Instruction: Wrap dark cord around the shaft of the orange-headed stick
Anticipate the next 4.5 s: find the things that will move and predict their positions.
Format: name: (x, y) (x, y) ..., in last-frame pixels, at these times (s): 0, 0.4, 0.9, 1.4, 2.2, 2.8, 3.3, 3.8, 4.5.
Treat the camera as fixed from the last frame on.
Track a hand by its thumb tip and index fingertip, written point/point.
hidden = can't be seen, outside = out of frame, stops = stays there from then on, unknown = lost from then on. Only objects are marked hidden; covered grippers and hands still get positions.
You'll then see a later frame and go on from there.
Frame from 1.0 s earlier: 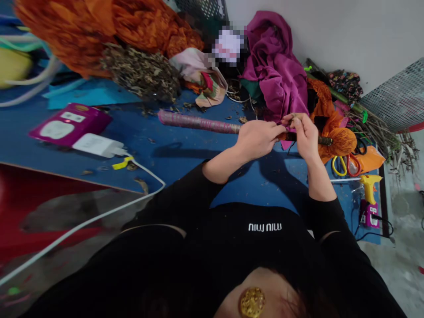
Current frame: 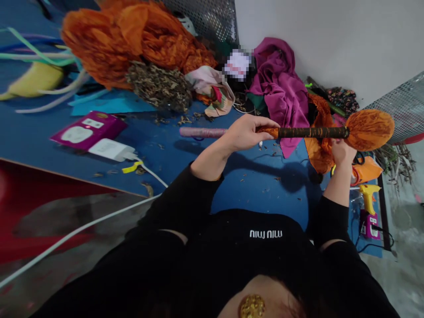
thin dark cord: (312, 133) (279, 135) (287, 137) (287, 138) (292, 134) (291, 135) (352, 132) (320, 139) (283, 138)
left hand: (270, 136)/(279, 128) (272, 131)/(279, 123) (277, 136)/(283, 128) (277, 137)/(282, 130) (278, 143)/(281, 138) (281, 143)/(286, 139) (265, 133)/(274, 125) (273, 138)/(281, 129) (277, 136)/(283, 128)

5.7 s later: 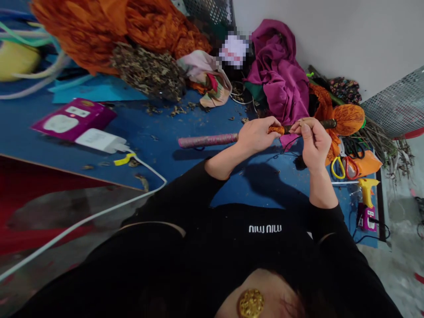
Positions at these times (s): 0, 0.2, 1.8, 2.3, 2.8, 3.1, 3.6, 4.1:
orange-headed stick with pink handle: (276, 131) (276, 131) (267, 129) (271, 122) (275, 125) (277, 126) (272, 125) (274, 132)
thin dark cord: (290, 132) (290, 129) hidden (281, 129) (285, 130) (286, 130) (289, 127) (290, 127)
left hand: (278, 134)/(280, 129) (278, 135)/(281, 130) (267, 134)/(274, 127) (273, 127)/(279, 119) (275, 129)/(281, 120) (277, 129)/(281, 122) (273, 128)/(277, 122) (276, 135)/(279, 129)

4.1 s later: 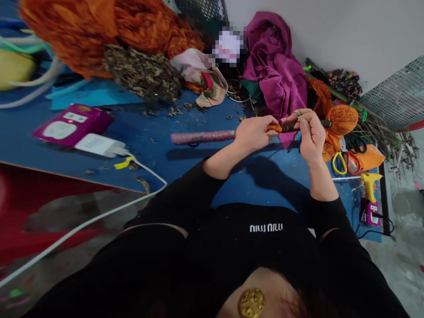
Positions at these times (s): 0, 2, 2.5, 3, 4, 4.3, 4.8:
orange-headed stick with pink handle: (273, 129) (265, 117) (269, 119) (273, 123) (271, 127) (271, 130) (268, 131)
thin dark cord: (288, 123) (313, 122) (279, 125) (283, 128) (285, 125) (284, 122) (289, 121)
left hand: (275, 132)/(277, 126) (267, 123)/(272, 115) (272, 125)/(277, 116) (275, 129)/(280, 119) (273, 130)/(276, 124) (275, 133)/(276, 126) (275, 134)/(282, 122)
right hand: (303, 118)/(295, 129) (345, 121)/(341, 121) (274, 129)/(277, 131) (292, 120)/(287, 133) (299, 119)/(290, 129) (296, 118)/(287, 127) (293, 116)/(288, 126)

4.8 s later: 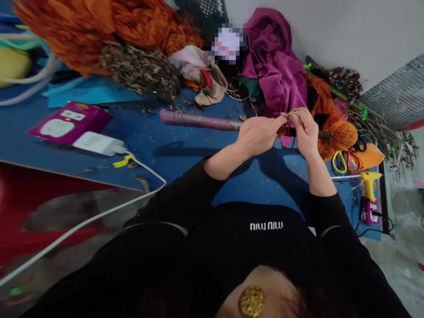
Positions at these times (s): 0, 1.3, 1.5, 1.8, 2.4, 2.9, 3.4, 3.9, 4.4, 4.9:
orange-headed stick with pink handle: (268, 129) (262, 120) (266, 118) (268, 115) (272, 119) (274, 121) (271, 123) (272, 129) (272, 134) (270, 133)
thin dark cord: (289, 119) (310, 124) (313, 124) (278, 121) (280, 124) (278, 127) (283, 123) (284, 124) stops
left hand: (275, 132)/(282, 121) (261, 124)/(268, 117) (266, 123)/(273, 116) (271, 121)/(276, 112) (275, 127)/(280, 117) (276, 127)/(280, 120) (275, 128)/(278, 121) (277, 132)/(278, 127) (275, 135)/(276, 126) (276, 137)/(281, 131)

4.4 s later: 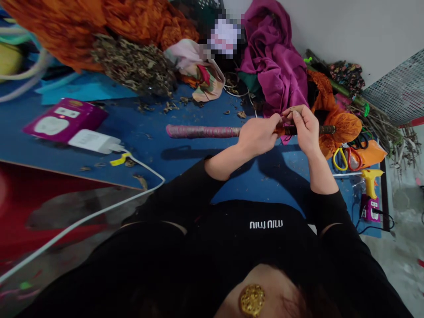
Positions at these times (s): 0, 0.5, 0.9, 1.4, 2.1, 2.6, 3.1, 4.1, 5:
orange-headed stick with pink handle: (272, 131) (270, 130) (258, 115) (265, 122) (264, 111) (271, 115) (277, 121) (274, 129) (271, 133)
thin dark cord: (285, 119) (286, 121) (336, 111) (312, 113) (273, 118) (278, 120) (287, 125) (284, 122) (285, 120)
left hand: (275, 132)/(276, 123) (276, 134)/(281, 128) (259, 119)/(265, 113) (264, 128)/(271, 120) (266, 116)/(270, 109) (275, 123)/(277, 116) (279, 128)/(280, 116) (278, 133)/(279, 128) (274, 134)/(278, 126)
right hand: (293, 110)/(285, 117) (291, 108)/(286, 119) (349, 109)/(349, 117) unknown

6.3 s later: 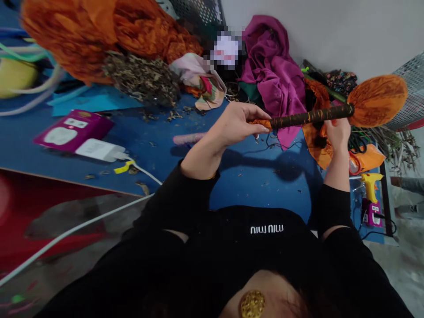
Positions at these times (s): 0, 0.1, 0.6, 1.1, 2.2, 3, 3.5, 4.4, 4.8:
orange-headed stick with pink handle: (265, 125) (266, 122) (265, 116) (266, 116) (273, 128) (272, 136) (270, 137) (252, 119) (261, 121)
thin dark cord: (298, 125) (291, 125) (277, 120) (277, 122) (283, 129) (282, 124) (286, 127) (342, 113) (308, 123)
left hand: (267, 130)/(270, 123) (269, 128)/(271, 119) (269, 123)/(271, 114) (270, 123)/(271, 115) (276, 133)/(277, 129) (277, 138)/(278, 135) (277, 139)/(280, 133) (253, 125)/(258, 119) (264, 127)/(269, 118)

